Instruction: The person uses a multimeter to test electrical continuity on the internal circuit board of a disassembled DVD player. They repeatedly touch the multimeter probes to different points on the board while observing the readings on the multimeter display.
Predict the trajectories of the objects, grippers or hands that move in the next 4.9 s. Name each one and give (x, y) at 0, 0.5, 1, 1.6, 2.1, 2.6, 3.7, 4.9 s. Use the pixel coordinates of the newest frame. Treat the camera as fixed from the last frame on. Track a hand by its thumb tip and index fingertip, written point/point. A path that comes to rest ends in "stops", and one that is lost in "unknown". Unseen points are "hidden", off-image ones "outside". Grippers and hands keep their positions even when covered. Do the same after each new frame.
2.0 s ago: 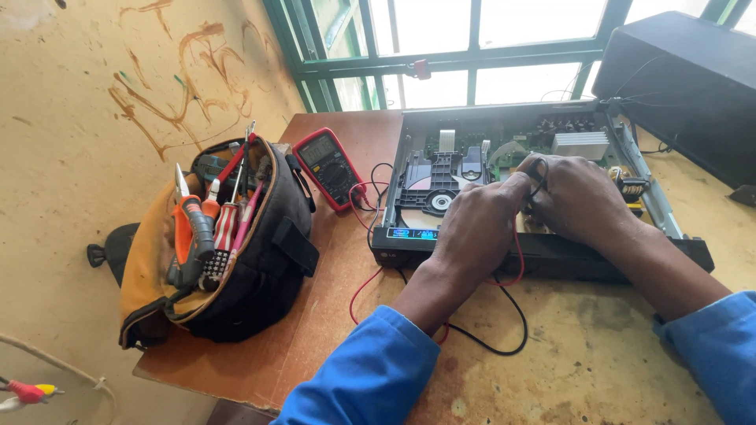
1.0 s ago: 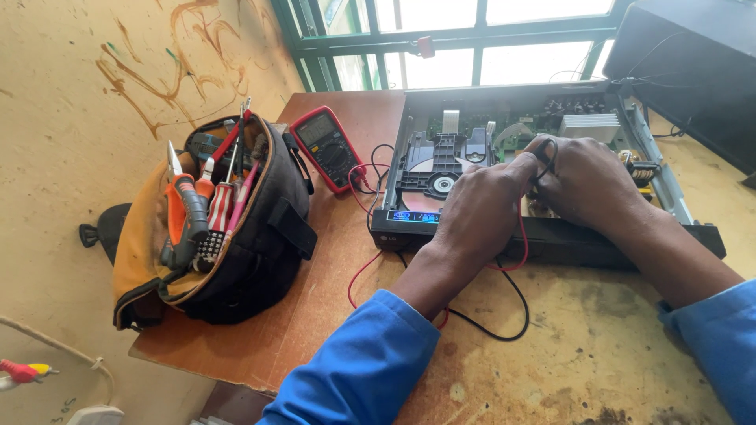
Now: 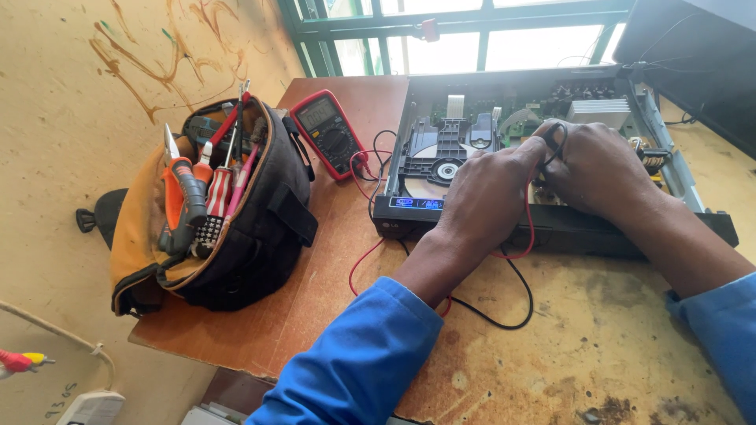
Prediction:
left hand: (525, 162)/(530, 173) (524, 165)/(534, 169) (518, 166)/(534, 165) (524, 165)/(546, 153) (523, 166)/(535, 169) (524, 168)/(543, 161) (521, 169)/(538, 167) (525, 164)/(550, 148)

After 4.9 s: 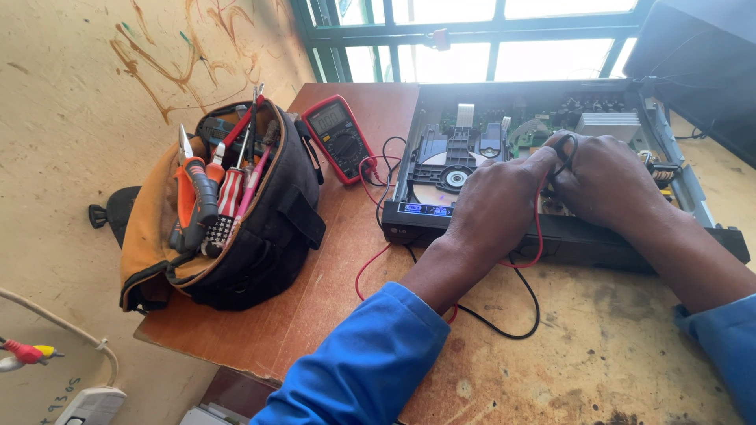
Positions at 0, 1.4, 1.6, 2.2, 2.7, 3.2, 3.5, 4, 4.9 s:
left hand: (535, 174)/(560, 158) (537, 175)/(554, 166) (539, 172)/(554, 167) (533, 176)/(554, 166) (534, 179)/(548, 176) (531, 178)/(548, 177) (532, 179)/(548, 179) (533, 178)/(548, 177) (534, 173)/(557, 163)
right hand: (563, 172)/(553, 179) (563, 173)/(544, 172) (562, 171)/(542, 167) (564, 172)/(557, 180) (562, 169)/(543, 173) (564, 171)/(549, 176) (563, 169)/(549, 173) (564, 173)/(544, 171) (563, 171)/(544, 169)

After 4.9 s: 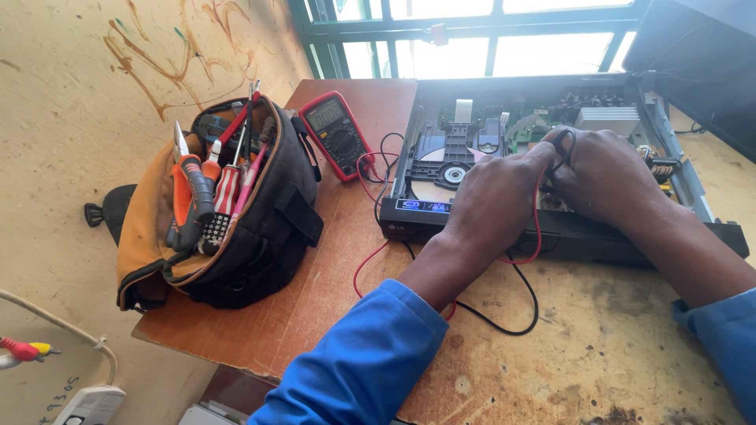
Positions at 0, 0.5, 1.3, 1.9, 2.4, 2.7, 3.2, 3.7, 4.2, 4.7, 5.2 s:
left hand: (533, 169)/(557, 159) (530, 174)/(547, 172) (533, 171)/(558, 159) (530, 172)/(551, 169) (532, 171)/(552, 167) (529, 174)/(557, 159) (533, 171)/(548, 170) (532, 172)/(551, 168) (532, 170)/(548, 168) (530, 172)/(548, 166) (530, 171)/(559, 151)
right hand: (563, 166)/(543, 165) (562, 167)/(546, 170) (562, 168)/(545, 170) (558, 165)/(550, 171) (557, 163)/(553, 171) stops

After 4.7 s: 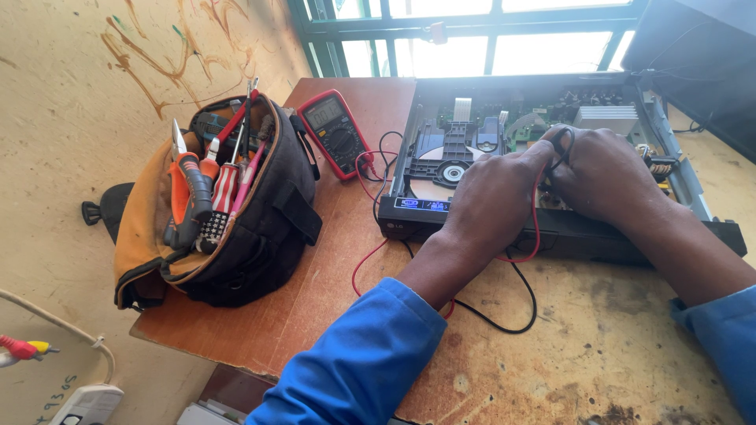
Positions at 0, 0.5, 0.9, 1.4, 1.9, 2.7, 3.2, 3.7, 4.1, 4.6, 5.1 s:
left hand: (529, 170)/(547, 165) (528, 170)/(558, 150) (530, 173)/(548, 166) (528, 173)/(547, 165) (530, 174)/(544, 172) (528, 173)/(547, 168) (530, 173)/(544, 173) (528, 172)/(556, 156) (529, 173)/(550, 162) (529, 172)/(556, 154) (531, 172)/(548, 167)

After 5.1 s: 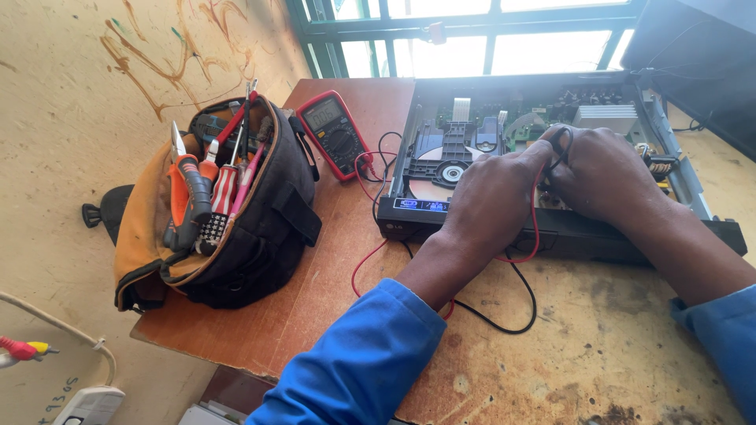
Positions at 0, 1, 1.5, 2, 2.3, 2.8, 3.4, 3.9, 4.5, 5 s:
left hand: (529, 171)/(546, 167) (529, 172)/(541, 171) (528, 171)/(549, 163) (530, 172)/(544, 171) (528, 172)/(552, 160) (530, 171)/(552, 163) (528, 172)/(546, 170) (528, 171)/(546, 169) (530, 172)/(556, 152) (529, 173)/(547, 169)

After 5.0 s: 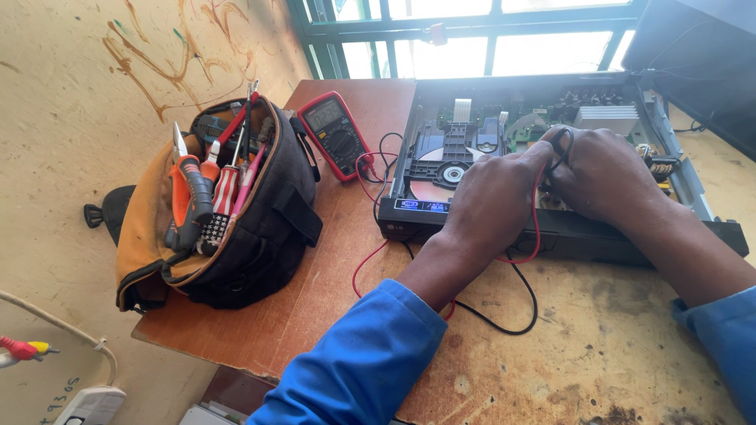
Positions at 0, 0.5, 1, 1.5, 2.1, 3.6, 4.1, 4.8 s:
red multimeter probe with lead: (536, 187) (536, 187) (535, 188) (540, 188) (538, 185) (528, 154) (527, 157) (523, 149)
black multimeter probe with lead: (559, 143) (559, 143) (559, 142) (562, 143) (560, 141) (553, 135) (550, 143) (545, 133)
left hand: (529, 174)/(548, 170) (530, 170)/(549, 167) (530, 172)/(546, 172) (531, 173)/(551, 162) (529, 171)/(550, 163) (541, 161)/(531, 159) (540, 166)/(530, 162) (534, 160)/(527, 156)
right hand: (557, 163)/(557, 171) (559, 167)/(550, 169) (559, 164)/(536, 163) (559, 165)/(558, 174) (560, 161)/(563, 169) (534, 139)/(535, 149) (539, 148)/(537, 152) (537, 142)/(541, 155)

